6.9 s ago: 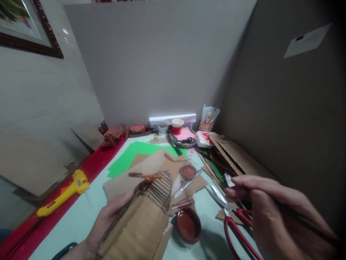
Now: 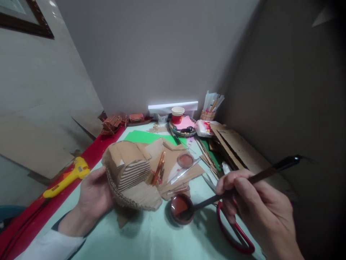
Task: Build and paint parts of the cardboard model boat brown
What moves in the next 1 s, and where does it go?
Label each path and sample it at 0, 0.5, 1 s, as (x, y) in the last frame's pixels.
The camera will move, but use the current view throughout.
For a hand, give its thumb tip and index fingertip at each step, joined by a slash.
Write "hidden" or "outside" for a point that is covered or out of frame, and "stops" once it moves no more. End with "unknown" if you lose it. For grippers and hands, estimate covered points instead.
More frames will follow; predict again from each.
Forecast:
long dark wooden paintbrush: (241, 187) (244, 186) (233, 185)
right hand: (237, 180)/(228, 190) (237, 174)/(229, 187) (234, 171)/(228, 184)

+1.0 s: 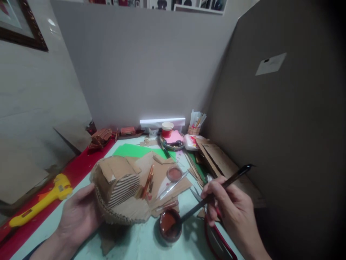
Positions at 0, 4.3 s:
cardboard model boat: (119, 191) (124, 216)
left hand: (99, 189)/(97, 177) (111, 190)/(117, 182)

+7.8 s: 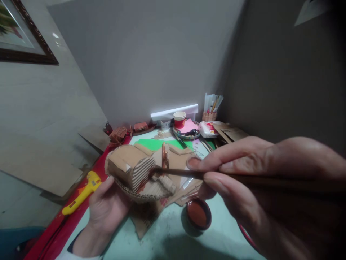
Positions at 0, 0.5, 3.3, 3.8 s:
cardboard model boat: (137, 174) (135, 171) (145, 175) (153, 179)
long dark wooden paintbrush: (230, 178) (235, 183) (302, 178) hidden
left hand: (113, 178)/(117, 157) (114, 175)/(118, 160) (127, 174)/(130, 157) (135, 179)/(136, 158)
right hand: (212, 179)/(214, 193) (194, 179)/(208, 188) (303, 163)/(304, 173) unknown

